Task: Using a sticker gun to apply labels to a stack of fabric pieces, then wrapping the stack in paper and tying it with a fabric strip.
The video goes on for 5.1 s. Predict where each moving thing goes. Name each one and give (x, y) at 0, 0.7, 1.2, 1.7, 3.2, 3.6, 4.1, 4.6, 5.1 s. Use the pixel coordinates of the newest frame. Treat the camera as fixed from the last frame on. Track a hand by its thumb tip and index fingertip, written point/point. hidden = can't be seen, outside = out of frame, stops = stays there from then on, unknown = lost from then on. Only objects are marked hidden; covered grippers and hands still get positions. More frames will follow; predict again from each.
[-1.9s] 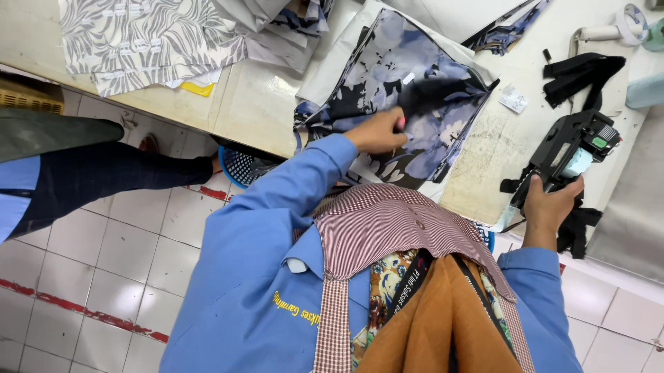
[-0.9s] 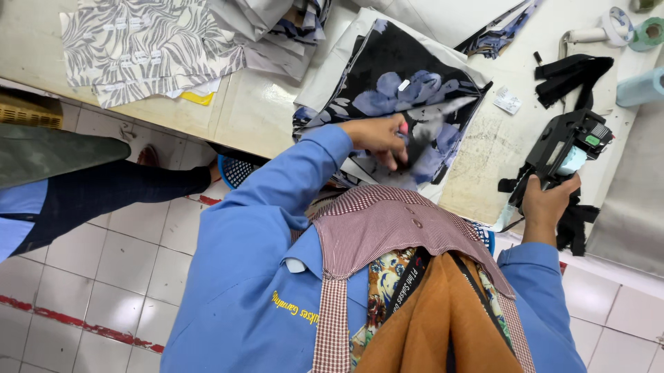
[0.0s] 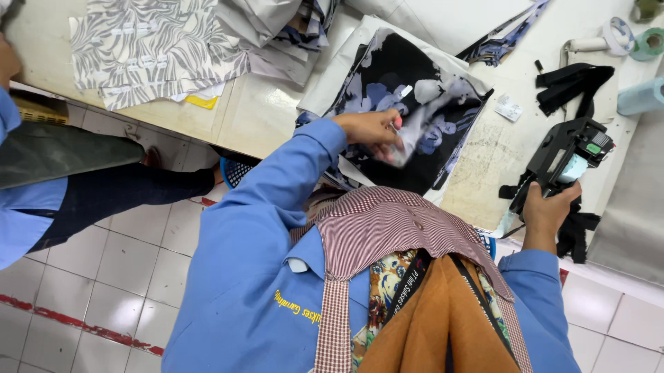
left hand: (399, 142)/(403, 122) (373, 105)/(372, 88) (376, 111)/(369, 97) (381, 100)/(377, 78) (374, 98)/(374, 91) (397, 130)/(389, 120) (397, 156)/(393, 149) (382, 115)/(384, 112) (387, 141)/(388, 133)
right hand: (541, 189)/(581, 189) (540, 189)/(580, 188) (540, 189)/(581, 188) (540, 188)/(580, 188) (540, 189)/(579, 187) (539, 187)/(579, 186) (539, 191)/(578, 190) (559, 175)/(611, 167) (395, 104)/(392, 91)

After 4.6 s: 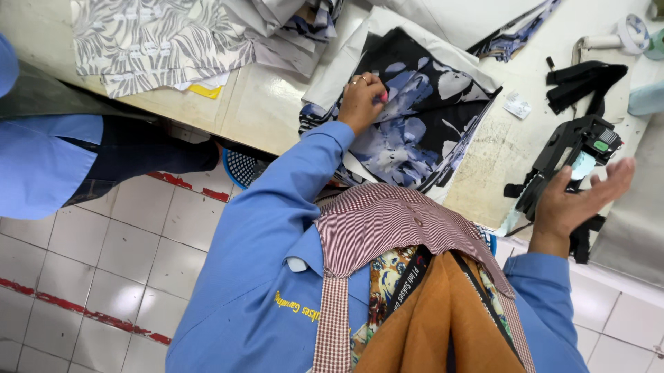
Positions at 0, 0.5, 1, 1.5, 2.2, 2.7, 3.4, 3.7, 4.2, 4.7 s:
left hand: (387, 110)/(390, 107) (392, 136)/(393, 129) (385, 144)/(389, 137) (393, 91)/(388, 83) (404, 152)/(402, 137) (398, 125)/(400, 121) (393, 97)/(391, 90) (407, 137)/(408, 127) (395, 138)/(396, 125) (384, 91)/(383, 86)
right hand: (568, 174)/(622, 167) (400, 99)/(398, 85) (402, 96)/(400, 89) (431, 72)/(432, 68) (463, 66)/(477, 63) (425, 87)/(424, 76) (405, 105)/(425, 82) (456, 68)/(476, 60) (399, 94)/(399, 85) (401, 109)/(414, 96)

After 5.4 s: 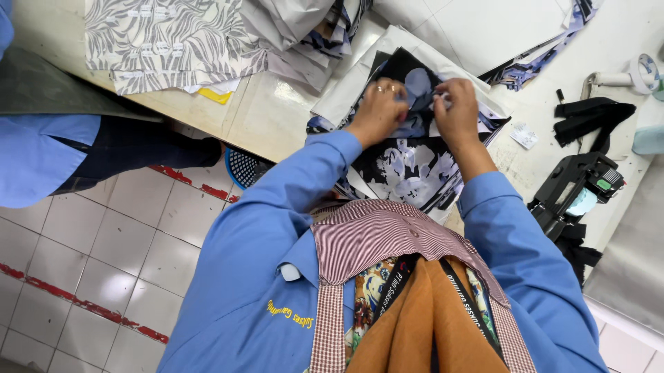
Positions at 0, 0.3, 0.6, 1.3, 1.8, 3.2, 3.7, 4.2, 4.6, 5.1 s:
left hand: (404, 125)/(403, 124) (396, 154)/(396, 144) (393, 104)/(391, 100) (401, 109)/(391, 104) (400, 138)/(398, 128) (403, 120)/(399, 112) (414, 188)/(410, 176) (404, 149)/(407, 141) (403, 121)/(397, 109) (391, 155)/(396, 145)
right hand: (436, 99)/(436, 90) (399, 117)/(407, 114) (404, 119)/(412, 118) (442, 104)/(447, 95) (410, 107)/(420, 110) (415, 103)/(430, 102) (458, 86)/(482, 91) (424, 113)/(428, 107) (418, 98)/(429, 99) (411, 110)/(413, 100)

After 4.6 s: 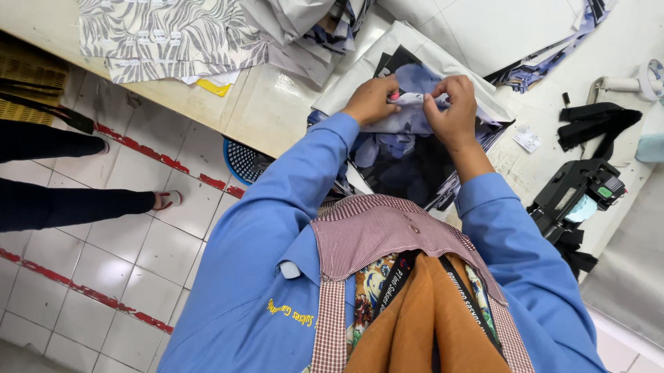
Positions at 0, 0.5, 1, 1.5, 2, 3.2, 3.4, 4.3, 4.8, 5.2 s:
left hand: (406, 120)/(401, 108) (393, 155)/(398, 144) (411, 108)/(405, 101) (406, 103)/(401, 89) (403, 145)/(406, 139) (400, 147)/(405, 140) (397, 150)/(398, 137) (402, 109)/(405, 96) (394, 180)/(399, 174) (403, 114)/(394, 110)
right hand: (423, 98)/(434, 99) (414, 110)/(417, 99) (406, 121)/(427, 113) (463, 107)/(477, 108) (405, 118)/(418, 118) (416, 120)/(419, 105) (409, 118)/(419, 118) (464, 109)/(472, 108) (414, 159)/(412, 151) (437, 143)/(442, 143)

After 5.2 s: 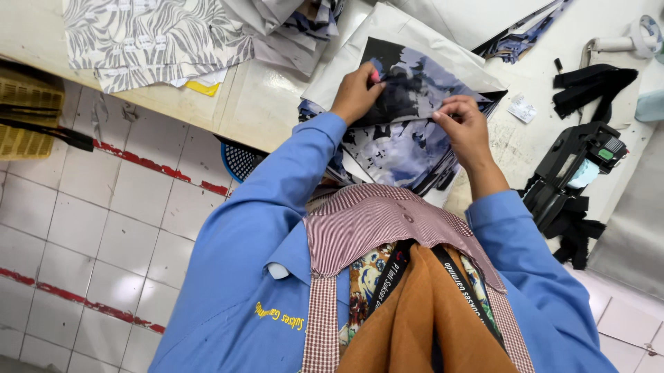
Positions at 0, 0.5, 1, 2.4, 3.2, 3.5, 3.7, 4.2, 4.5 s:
black sticker gun: (575, 166) (575, 166) (547, 154) (575, 145) stops
small white paper ticket: (522, 109) (522, 109) (522, 109) (533, 103) (454, 168) (443, 164) (439, 160) (530, 63) (493, 180)
black fabric strip: hidden hidden hidden hidden (573, 183) (581, 178) (633, 150) (474, 127) (460, 96)
left hand: (391, 94)/(382, 90) (390, 180)/(385, 171) (352, 105)/(341, 85) (398, 158)/(398, 147) (442, 168)/(438, 145) (432, 173)/(424, 150) (430, 165)/(427, 148) (509, 74)/(511, 75) (483, 181)/(475, 175)
right hand: (428, 120)/(433, 120) (542, 141)/(619, 141) (510, 196)/(514, 197) (522, 119)/(518, 109) (571, 173)/(586, 177) (580, 172)/(578, 179) (632, 165)/(622, 175) (455, 176)/(466, 184) (529, 120)/(483, 121)

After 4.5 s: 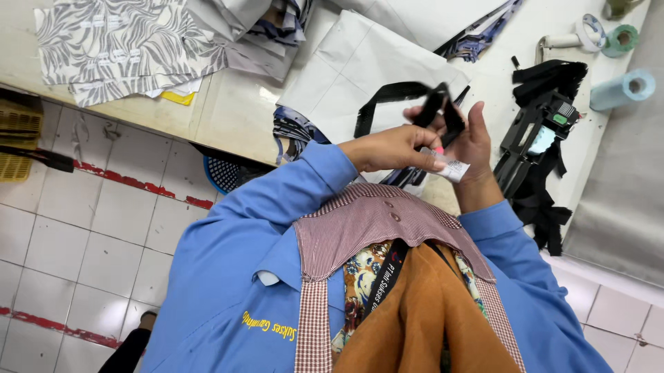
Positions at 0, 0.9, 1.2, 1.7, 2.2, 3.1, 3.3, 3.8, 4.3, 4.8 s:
large white paper sheet: (365, 81) (365, 81) (365, 81) (365, 81) (365, 81) (365, 81) (365, 81) (365, 81) (380, 97) (384, 97)
small white paper ticket: (449, 168) (404, 158) (367, 99) (385, 108) (399, 113) (400, 115) (404, 115) (432, 128) (630, 81) hidden
black fabric strip: (415, 93) (415, 126) (432, 126) (397, 131) (413, 122) (417, 125) (419, 124) (415, 125) (560, 118) (493, 115)
left hand: (443, 171)/(436, 166) (395, 161)/(391, 157) (367, 116)/(359, 110) (382, 136)/(374, 111) (386, 139)/(383, 114) (392, 136)/(386, 137) (397, 137)/(392, 141) (401, 123)/(390, 126) (332, 89)/(316, 64) (318, 127)/(335, 97)
right hand: (480, 112)/(440, 116) (445, 96)/(436, 93) (507, 89)/(504, 100) (390, 132)/(391, 127) (400, 131)/(401, 139) (405, 134)/(400, 144) (414, 131)/(408, 140) (430, 123)/(428, 131) (600, 63)/(615, 66) (384, 191)/(364, 165)

